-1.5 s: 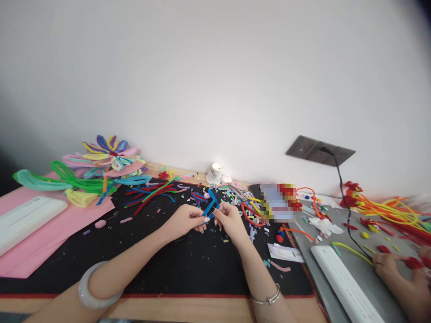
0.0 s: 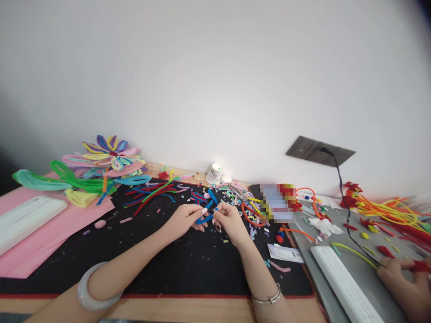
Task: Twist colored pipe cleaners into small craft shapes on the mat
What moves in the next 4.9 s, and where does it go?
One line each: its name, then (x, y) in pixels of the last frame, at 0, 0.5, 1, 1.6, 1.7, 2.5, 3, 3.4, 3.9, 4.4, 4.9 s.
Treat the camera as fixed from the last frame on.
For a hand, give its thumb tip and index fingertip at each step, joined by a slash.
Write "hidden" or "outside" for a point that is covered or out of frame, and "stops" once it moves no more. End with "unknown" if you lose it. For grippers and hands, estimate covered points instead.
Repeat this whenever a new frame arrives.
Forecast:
blue pipe cleaner petal: (207, 215) (205, 217) (208, 211) (209, 208) (210, 208) (206, 211) (206, 212) (205, 217) (206, 216) (208, 209) (209, 207)
left hand: (207, 210)/(208, 219) (208, 214)/(207, 224) (207, 214)/(210, 214) (204, 210)/(206, 205) (204, 208)/(205, 205) (207, 217)/(205, 224) (209, 219)/(206, 227) (209, 222)/(203, 231) (206, 210)/(204, 223) (206, 210)/(201, 215) (207, 211)/(205, 212)
right hand: (212, 210)/(217, 216) (211, 210)/(213, 214) (214, 207)/(216, 209) (217, 205)/(219, 211) (217, 205)/(219, 211) (209, 212)/(212, 215) (211, 211)/(213, 216) (209, 214)/(209, 213) (212, 209)/(213, 214) (218, 204)/(220, 208) (221, 202)/(222, 208)

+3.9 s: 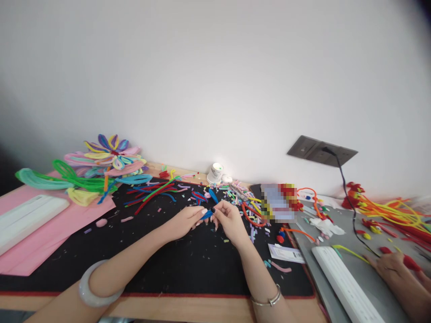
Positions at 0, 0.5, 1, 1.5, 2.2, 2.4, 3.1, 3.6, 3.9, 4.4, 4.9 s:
blue pipe cleaner petal: (207, 215) (209, 208) (209, 206) (210, 204) (209, 204) (209, 204) (210, 205) (208, 207) (209, 215) stops
left hand: (207, 209)/(205, 222) (207, 210)/(202, 215) (207, 210)/(205, 211) (205, 206)/(206, 208) (201, 205)/(202, 201) (201, 205)/(201, 203) (202, 206)/(199, 210) (206, 213)/(204, 200) (208, 214)/(210, 221) (207, 215)/(202, 229) (204, 216)/(201, 224)
right hand: (213, 208)/(214, 214) (219, 203)/(221, 208) (221, 202)/(222, 207) (220, 202)/(222, 208) (220, 203)/(221, 208) (220, 203)/(221, 208) (220, 203)/(221, 208) (220, 203)/(221, 208) (212, 210)/(213, 216) (213, 208)/(213, 214) (211, 211)/(213, 224)

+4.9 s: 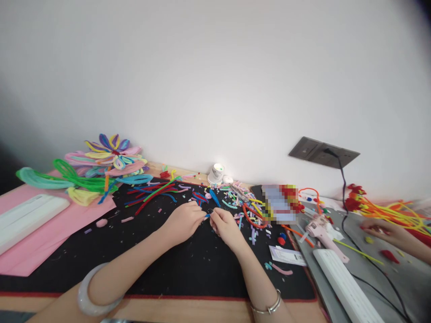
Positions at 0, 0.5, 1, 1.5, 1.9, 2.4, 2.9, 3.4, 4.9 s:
blue pipe cleaner petal: (207, 216) (208, 218) (210, 215) (210, 217) (199, 228) (210, 217) (209, 216) (196, 227) (197, 227)
left hand: (205, 217)/(202, 225) (208, 216)/(204, 230) (206, 217)/(204, 227) (206, 218)/(204, 224) (210, 219)/(208, 232) (206, 218)/(205, 226) (205, 218)/(203, 225) (209, 219)/(207, 228) (209, 220)/(206, 233)

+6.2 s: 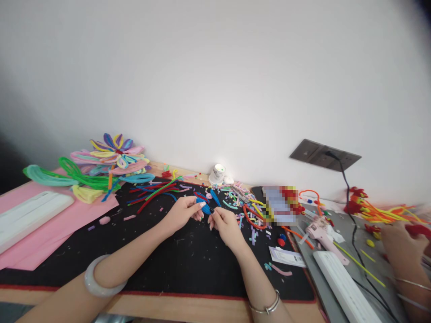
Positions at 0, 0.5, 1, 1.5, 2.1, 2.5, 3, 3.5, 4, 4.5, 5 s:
blue pipe cleaner petal: (205, 208) (207, 212) (208, 211) (207, 212) (207, 209) (223, 197) (218, 199) stops
left hand: (207, 203)/(202, 212) (209, 210)/(202, 216) (209, 209)/(205, 214) (207, 205)/(201, 212) (205, 202)/(202, 210) (202, 202)/(203, 209) (172, 184)/(175, 181) (160, 189)/(165, 187) (161, 190)/(169, 187) (169, 194)/(170, 195) (166, 200)/(175, 198)
right hand: (214, 211)/(210, 223) (212, 213)/(210, 217) (213, 211)/(212, 216) (213, 212)/(212, 217) (214, 213)/(213, 217) (230, 207)/(224, 199) (234, 204)/(230, 199) (233, 205)/(228, 201) stops

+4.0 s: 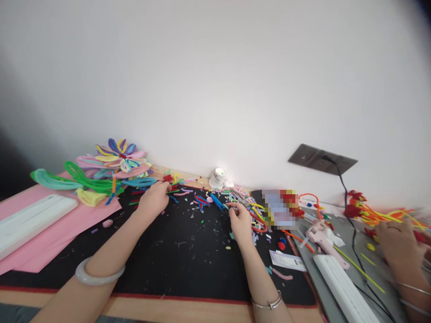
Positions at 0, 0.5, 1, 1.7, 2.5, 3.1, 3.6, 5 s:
bunch of blue pipe cleaners: (150, 193) (150, 193) (150, 193) (151, 190) (149, 190) (147, 190) (164, 191) (169, 193)
left hand: (163, 194)/(171, 191) (170, 197)/(172, 199) (167, 203)/(176, 202) (176, 194)/(182, 195) (177, 188)/(179, 192) (177, 190)/(172, 193) (170, 193)/(172, 194) (174, 200)/(171, 200)

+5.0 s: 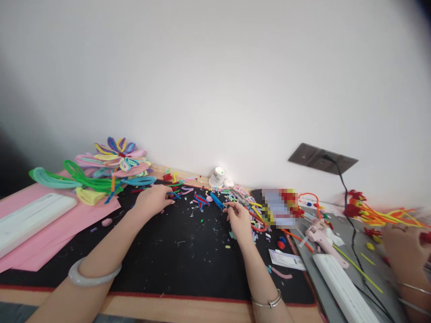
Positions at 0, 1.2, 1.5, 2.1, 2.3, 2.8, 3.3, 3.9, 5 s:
bunch of blue pipe cleaners: (168, 192) (169, 183) (168, 181) (158, 172) (153, 170) (161, 189) (192, 225) (199, 231) (205, 218)
left hand: (173, 199)/(171, 199) (168, 186)/(172, 182) (169, 181)/(172, 177) (161, 176)/(163, 175) (159, 171)/(160, 176) (167, 175)/(166, 180) (208, 219)/(202, 227) (210, 223)/(206, 238) (205, 207)/(202, 210)
right hand: (229, 207)/(225, 205) (230, 208)/(225, 205) (229, 208)/(225, 205) (230, 208)/(226, 205) (230, 208)/(225, 205) (230, 208)/(226, 205) (214, 214)/(210, 211) (217, 210)/(218, 214) (217, 211)/(218, 216)

